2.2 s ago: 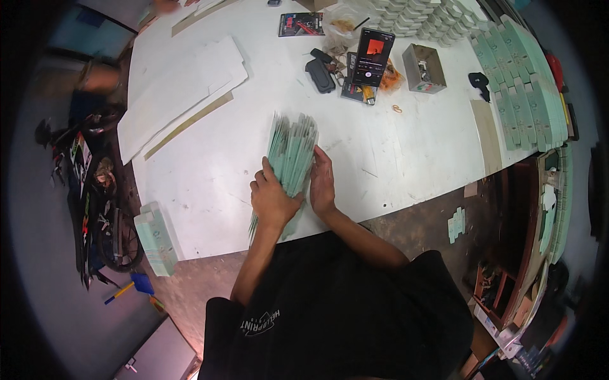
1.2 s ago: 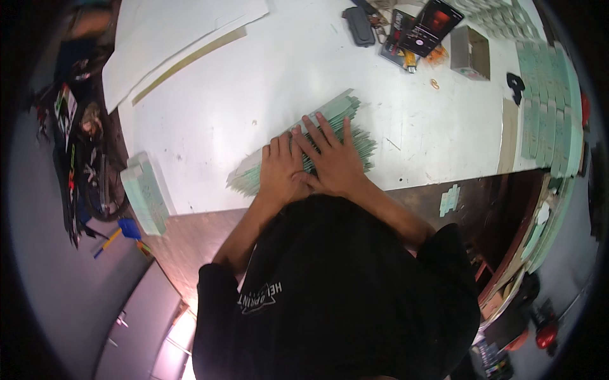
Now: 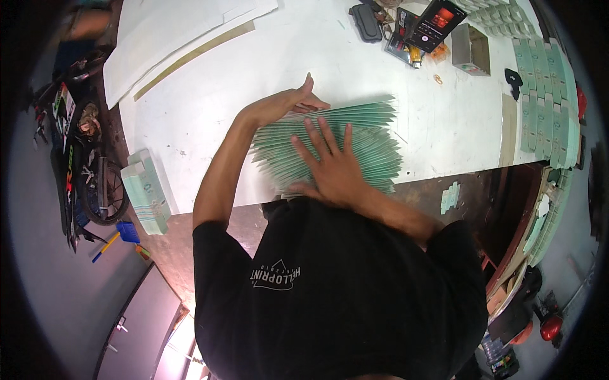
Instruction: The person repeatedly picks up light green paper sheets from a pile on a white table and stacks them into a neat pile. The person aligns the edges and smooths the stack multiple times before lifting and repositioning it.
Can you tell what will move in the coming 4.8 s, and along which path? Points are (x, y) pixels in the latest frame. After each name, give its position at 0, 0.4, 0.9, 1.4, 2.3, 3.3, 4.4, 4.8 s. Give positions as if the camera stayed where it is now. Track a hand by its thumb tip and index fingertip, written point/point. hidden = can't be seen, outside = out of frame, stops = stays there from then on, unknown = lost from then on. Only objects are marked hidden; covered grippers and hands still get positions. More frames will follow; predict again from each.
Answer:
stack of light green paper sheets: (325, 147) (323, 147) (323, 144) (328, 148) (332, 148) (335, 166) (333, 158) (337, 151)
left hand: (308, 76)/(325, 107) (301, 77)/(317, 102) (250, 85)/(278, 92) (242, 123)/(268, 102) (227, 132)/(265, 114) (273, 178)/(278, 144) (264, 162)/(274, 130) (268, 143)/(276, 125)
right hand: (292, 183)/(292, 138) (321, 154)/(320, 111) (382, 84)/(362, 87) (392, 110)/(369, 92) (396, 134)/(383, 106) (400, 175)/(390, 138) (396, 172)/(395, 129) (386, 152)/(394, 116)

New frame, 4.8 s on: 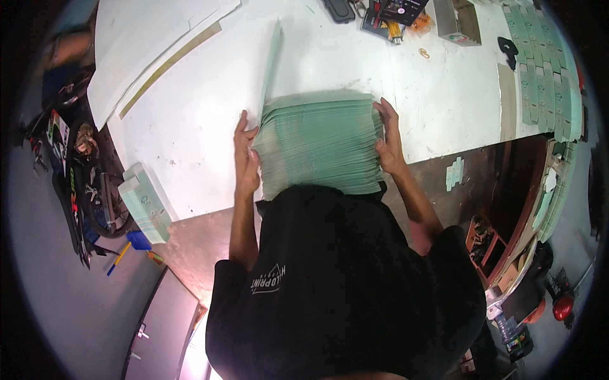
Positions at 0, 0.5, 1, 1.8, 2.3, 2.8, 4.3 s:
stack of light green paper sheets: (320, 144) (318, 136) (317, 136) (324, 161) (318, 148) (313, 133) (284, 172)
left hand: (246, 145)/(256, 125) (290, 89)/(286, 89) (299, 88)/(290, 93) (309, 195)/(314, 138) (309, 170)/(305, 123) (311, 157)/(291, 128) (297, 207)/(283, 184)
right hand: (372, 139)/(378, 100) (355, 106)/(362, 86) (306, 187)/(303, 142) (358, 185)/(335, 137) (337, 161)/(329, 127) (376, 146)/(403, 121) (379, 12)/outside

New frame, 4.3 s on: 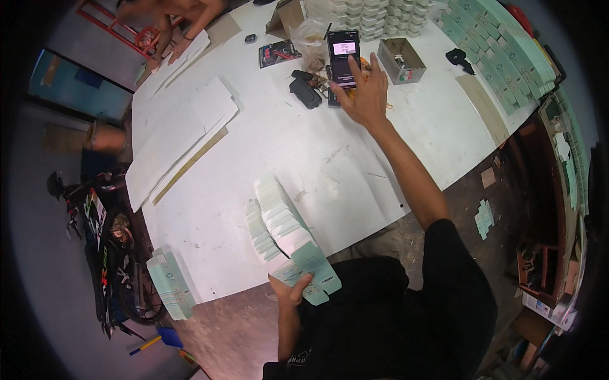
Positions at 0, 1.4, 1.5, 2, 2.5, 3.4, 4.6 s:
stack of light green paper sheets: (290, 242) (335, 223) (325, 214) (312, 208) (308, 210) (261, 220) (341, 215)
left hand: (306, 274)/(292, 255) (343, 251)/(312, 233) (335, 250)/(306, 231) (337, 251)/(308, 225) (327, 255)/(304, 223) (251, 244)/(269, 216) (315, 258)/(307, 204)
right hand: (331, 83)/(350, 54) (371, 201)/(339, 187) (369, 209)/(334, 184) (358, 226)/(332, 213) (348, 240)/(336, 185) (384, 248)/(347, 203) (332, 255)/(356, 196)

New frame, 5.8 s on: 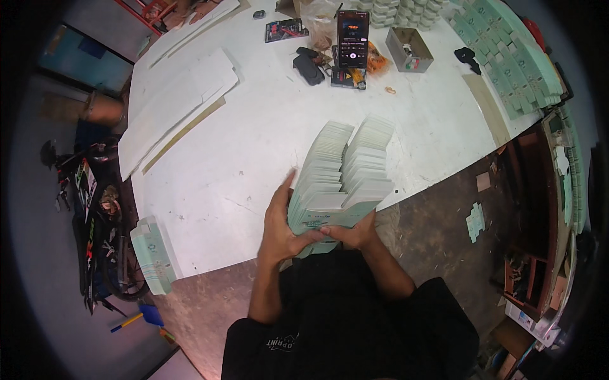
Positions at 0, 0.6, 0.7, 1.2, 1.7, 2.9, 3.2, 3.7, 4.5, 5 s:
stack of light green paper sheets: (338, 185) (287, 184) (289, 184) (288, 191) (284, 193) (293, 201) (298, 194) (286, 206) (292, 202) (289, 189)
left hand: (320, 228)/(298, 187) (299, 208)/(278, 169) (299, 207)/(279, 169) (293, 206)/(269, 170) (265, 226)/(232, 193) (280, 245)/(231, 194) (286, 249)/(239, 196) (276, 249)/(235, 209) (276, 240)/(239, 198) (278, 223)/(237, 188)
right hand: (318, 231)/(335, 180) (289, 223)/(294, 165) (295, 218)/(293, 164) (325, 197)/(325, 148) (324, 205)/(323, 154) (334, 215)/(333, 149) (333, 214)/(339, 140) (327, 228)/(329, 158) (334, 206)/(333, 146) (326, 202)/(322, 146)

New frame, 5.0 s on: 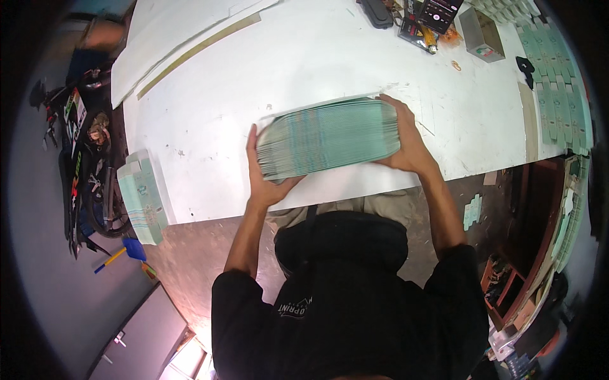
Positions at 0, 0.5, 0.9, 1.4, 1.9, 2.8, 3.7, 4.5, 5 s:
stack of light green paper sheets: (327, 138) (331, 148) (331, 157) (331, 141) (333, 133) (332, 130) (309, 130) (308, 125) (315, 167)
orange rubber band: (456, 66) (456, 66) (456, 66) (456, 66) (456, 66) (463, 69) hidden (389, 184) (387, 176)
left hand: (305, 174)/(260, 124) (302, 182)/(273, 136) (307, 199)/(256, 139) (300, 168)/(259, 124) (310, 161)/(300, 119) (333, 155)/(317, 118) (317, 152)/(300, 122) (311, 147)/(302, 110) (288, 204)/(298, 149)
right hand: (366, 162)/(379, 99) (370, 172)/(387, 114) (370, 182)/(394, 115) (364, 155)/(382, 100) (358, 151)/(369, 111) (455, 72)/(455, 70) (367, 183)/(355, 168) (377, 193)/(388, 161) (372, 188)/(387, 147)

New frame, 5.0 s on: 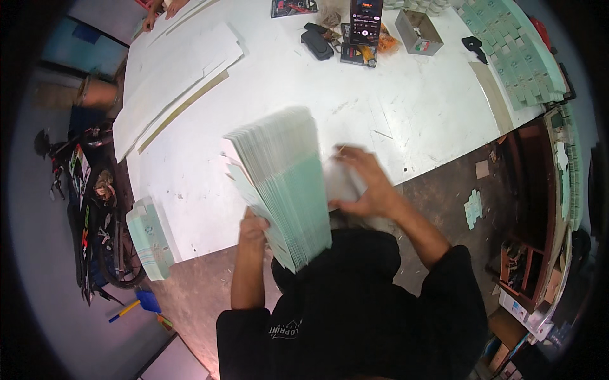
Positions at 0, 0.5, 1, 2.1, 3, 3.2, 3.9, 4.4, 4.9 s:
stack of light green paper sheets: (285, 188) (290, 197) (326, 201) (321, 189) (297, 165) (296, 170) (300, 178) (300, 180) (294, 177)
orange rubber band: (335, 176) (341, 154) (346, 135) hidden hidden hidden hidden hidden hidden
left hand: (266, 221)/(271, 177) (273, 238)/(281, 187) (314, 246)/(316, 194) (315, 221)/(296, 186) (303, 186)/(282, 140) (274, 193)/(234, 155) (207, 208)/(212, 170) (230, 225)/(235, 181) (221, 217)/(223, 173)
right hand: (338, 196)/(338, 155) (346, 192)/(328, 176) (337, 159)/(337, 127) (333, 220)/(328, 147) (393, 171)/(390, 152) (367, 156)/(371, 128) (400, 152)/(381, 112) (363, 177)/(360, 124) (354, 165)/(342, 120)

